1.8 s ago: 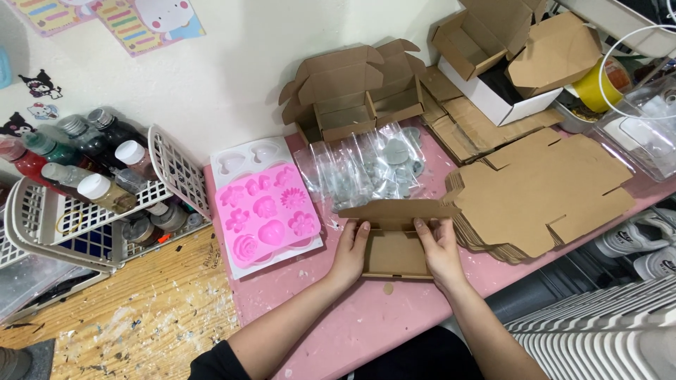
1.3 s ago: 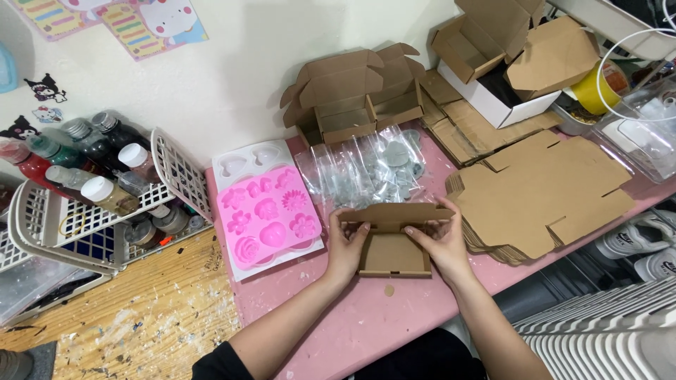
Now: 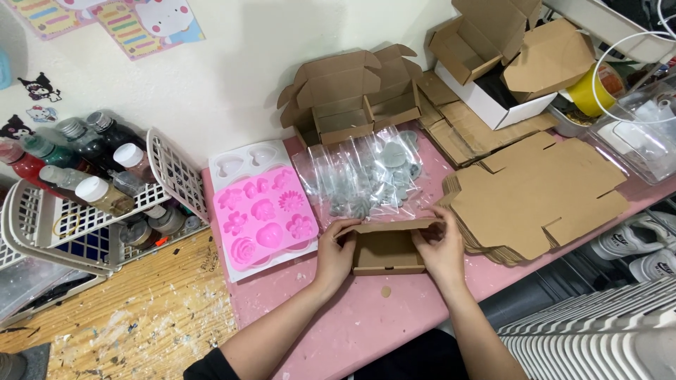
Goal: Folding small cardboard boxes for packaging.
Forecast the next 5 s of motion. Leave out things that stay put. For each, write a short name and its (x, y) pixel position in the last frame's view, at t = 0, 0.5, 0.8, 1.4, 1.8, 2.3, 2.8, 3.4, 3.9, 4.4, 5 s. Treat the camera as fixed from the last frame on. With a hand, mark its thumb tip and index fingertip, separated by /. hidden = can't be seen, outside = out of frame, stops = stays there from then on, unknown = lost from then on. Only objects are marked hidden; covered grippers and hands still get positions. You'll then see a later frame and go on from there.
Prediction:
small brown cardboard box: (389, 249) (388, 247) (386, 247) (388, 243) (387, 244) (385, 242) (392, 241) (386, 232) stops
left hand: (354, 233)/(359, 220) (352, 231)/(350, 217) (352, 233)/(357, 220) (355, 232)/(356, 214) (353, 234)/(353, 212) (351, 233)/(357, 217) (388, 288)/(353, 208) (382, 260)/(333, 197) (380, 259)/(344, 196) stops
right hand: (414, 232)/(429, 209) (411, 227)/(427, 205) (417, 237)/(431, 213) (417, 230)/(421, 227) (415, 231)/(419, 229) (413, 237)/(417, 230) (420, 232)/(422, 223) (420, 225)/(424, 214) (421, 216)/(421, 215) (419, 219)/(414, 220) (417, 234)/(417, 198)

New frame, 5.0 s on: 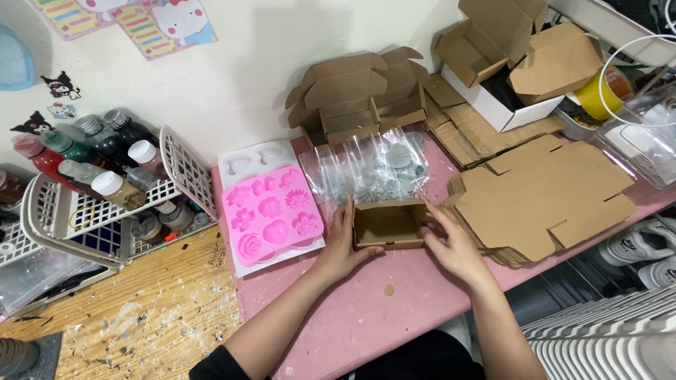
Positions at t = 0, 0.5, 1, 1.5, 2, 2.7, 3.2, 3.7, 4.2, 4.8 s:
small brown cardboard box: (390, 226) (387, 225) (384, 219) (384, 234) (387, 255) (379, 242) (380, 237) (376, 233) (378, 233) (386, 239)
small clear bag with a grey piece: hidden hidden hidden hidden (391, 164) (400, 129) (383, 221) (367, 237) (367, 241) (381, 242)
left hand: (381, 254)/(348, 195) (384, 258)/(342, 194) (384, 258)/(325, 196) (381, 269)/(340, 207) (381, 290)/(344, 231) (379, 278)/(335, 220) (377, 274)/(327, 210) (376, 274)/(326, 212) (375, 274)/(331, 210) (377, 278)/(340, 217)
right hand: (422, 232)/(423, 197) (423, 207)/(420, 192) (420, 181)/(416, 182) (416, 214)/(413, 193) (376, 177)/(386, 161) (424, 135)/(422, 131) (410, 211)/(403, 203) (384, 243)/(372, 220) (393, 256)/(379, 250) (398, 164)/(418, 142)

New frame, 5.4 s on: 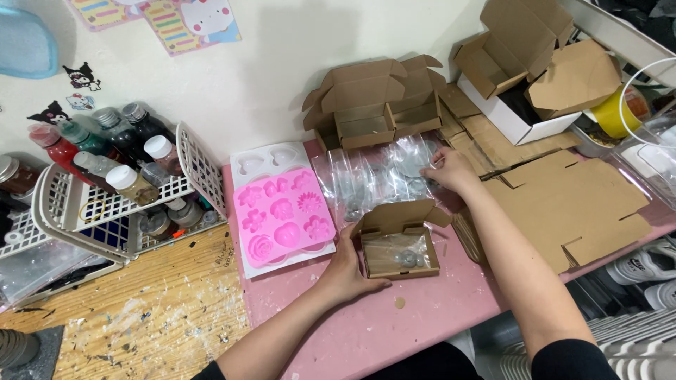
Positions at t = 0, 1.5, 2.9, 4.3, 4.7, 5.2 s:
left hand: (388, 286)/(355, 221) (388, 268)/(353, 212) (376, 275)/(383, 241) (381, 277)/(378, 228) (382, 276)/(395, 240) (388, 278)/(371, 224)
right hand: (422, 175)/(435, 164) (427, 229)/(426, 206) (419, 291)/(418, 242) (413, 263)/(411, 230) (411, 267)/(400, 237) (421, 269)/(437, 216)

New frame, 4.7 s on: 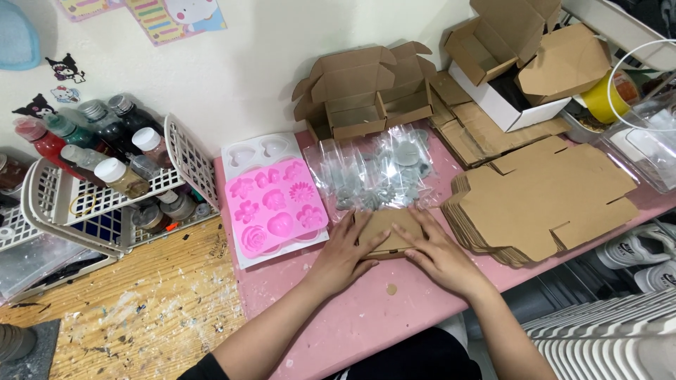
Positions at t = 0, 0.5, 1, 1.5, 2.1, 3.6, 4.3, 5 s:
small brown cardboard box: (390, 232) (396, 230) (395, 216) (400, 212) (394, 211) (343, 163) (335, 157) (342, 158)
pile of clear bags with grey pieces: (372, 169) (372, 169) (372, 169) (372, 169) (372, 169) (421, 163) (425, 161) (437, 128)
left hand: (375, 265)/(388, 229) (381, 266)/(364, 214) (378, 231)/(371, 215) (378, 232)/(376, 216) (379, 234)/(352, 188) (332, 171)/(304, 150) (359, 187)/(353, 160) (445, 244)/(438, 210)
right hand: (404, 255)/(393, 226) (414, 257)/(430, 204) (426, 228)/(420, 212) (431, 227)/(421, 217) (436, 220)/(427, 206) (389, 190)/(379, 165) (378, 185)/(375, 160) (481, 234)/(492, 216)

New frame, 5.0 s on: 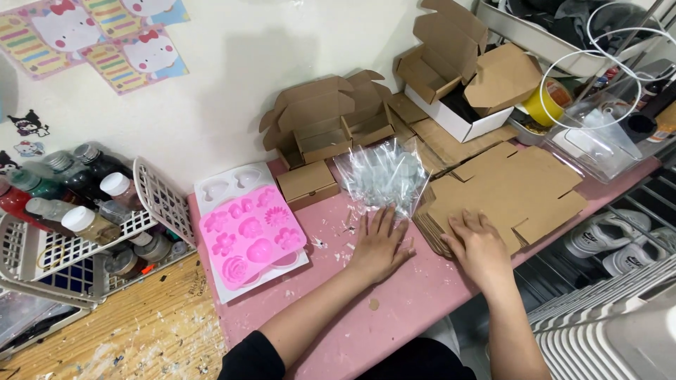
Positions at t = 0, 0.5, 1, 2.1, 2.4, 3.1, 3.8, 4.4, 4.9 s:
flat cardboard box blank: (505, 195) (507, 182) (456, 171) (411, 211) (385, 213) (379, 218) (376, 226) (360, 225) (362, 215)
left hand: (414, 252)/(404, 219) (435, 210)/(449, 209) (354, 190)/(358, 188) (329, 246)/(332, 249) (322, 236)/(285, 198) (324, 236)/(304, 202) (307, 231)/(333, 230) (271, 237)/(320, 226) (342, 238)/(338, 230)
right hand: (444, 238)/(451, 220) (458, 212)/(460, 204) (463, 266)/(487, 245) (542, 223)/(477, 179) (467, 207)/(453, 200) (433, 234)/(438, 227) (412, 243)/(426, 227) (391, 248)/(396, 249) (388, 255)/(390, 249)

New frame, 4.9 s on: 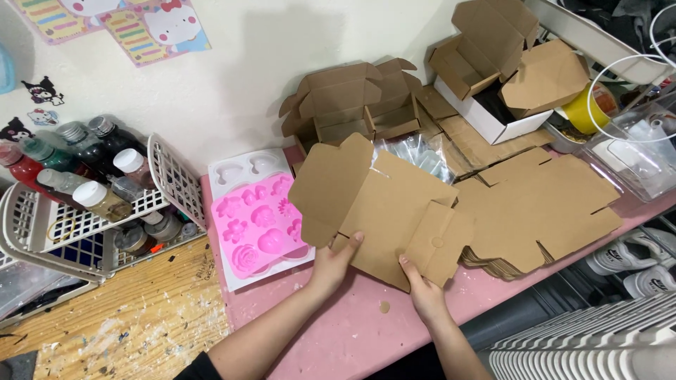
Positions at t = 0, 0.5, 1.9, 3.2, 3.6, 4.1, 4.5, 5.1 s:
flat cardboard box blank: (381, 214) (385, 220) (384, 216) (378, 221) (382, 224) (377, 227) (382, 227) (382, 229)
left hand: (359, 239)/(356, 228) (350, 233)/(343, 221) (349, 235)/(345, 231) (349, 236)/(347, 227) (347, 234)/(344, 224) (347, 234)/(344, 219) (342, 231)/(339, 219) (345, 233)/(339, 222)
right hand: (406, 260)/(408, 253) (423, 264)/(418, 246) (418, 280)/(423, 251) (409, 272)/(402, 260) (421, 255)/(415, 239) (418, 255)/(412, 239) (438, 248)/(423, 237) (437, 249)/(437, 238)

